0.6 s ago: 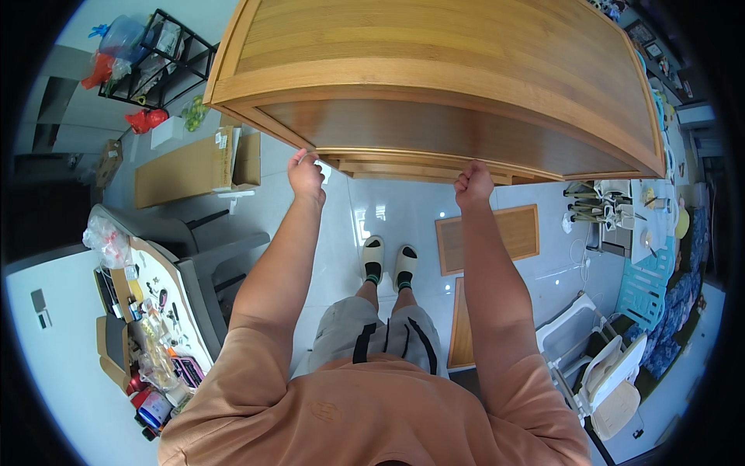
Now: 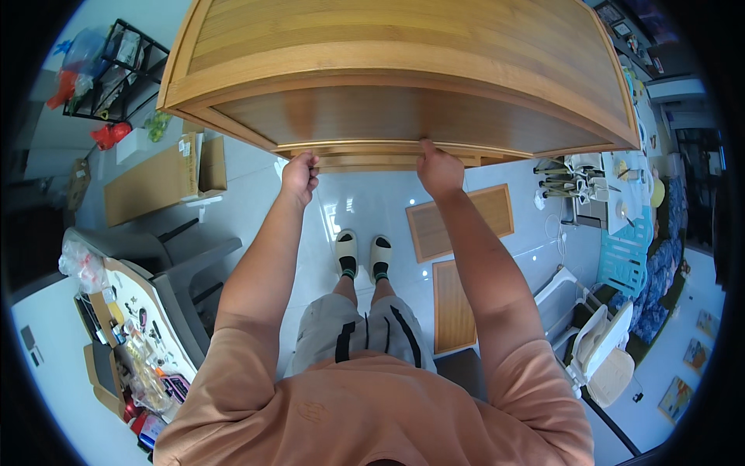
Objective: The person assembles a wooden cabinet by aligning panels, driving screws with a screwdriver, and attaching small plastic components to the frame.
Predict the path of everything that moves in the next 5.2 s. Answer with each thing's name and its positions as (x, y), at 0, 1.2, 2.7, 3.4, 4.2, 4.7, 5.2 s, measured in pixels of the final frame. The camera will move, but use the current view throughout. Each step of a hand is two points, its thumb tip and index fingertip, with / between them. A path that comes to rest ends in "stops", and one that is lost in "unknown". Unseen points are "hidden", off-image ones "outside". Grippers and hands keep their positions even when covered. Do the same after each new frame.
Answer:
bamboo cabinet flap door: (384, 115) (421, 156) (460, 153) (459, 145) (454, 144) (459, 148) (461, 147)
small dark metal knob: hidden (337, 274) (434, 276) (430, 269) (423, 273) (426, 280) (418, 283)
left hand: (311, 151)/(313, 155) (343, 258)/(344, 259) (436, 247)/(458, 245) (430, 245)/(448, 242) (429, 245)/(437, 245) (436, 251)/(444, 251) (429, 254)/(446, 251)
right hand: (424, 158)/(424, 144) (439, 252)/(447, 247) (492, 272)/(485, 251) (484, 275)/(482, 258) (486, 264)/(480, 258) (478, 248)/(473, 241) (466, 255)/(464, 243)

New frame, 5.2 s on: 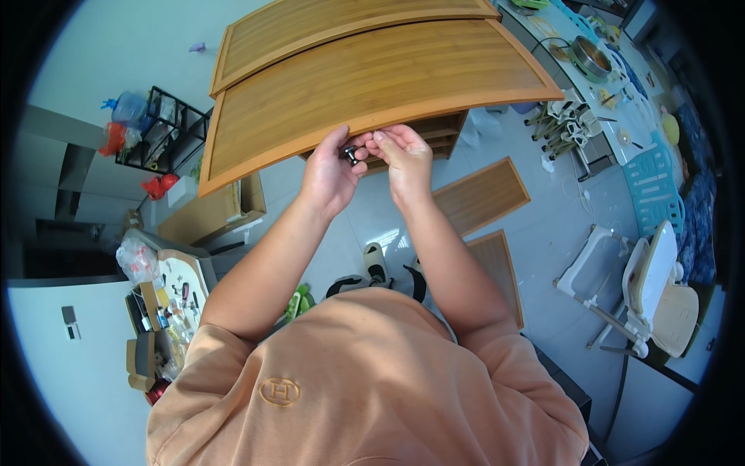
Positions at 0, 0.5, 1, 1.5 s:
right hand: (380, 132)/(379, 127) (383, 126)/(392, 109) (391, 130)/(400, 117) (391, 136)/(387, 129)

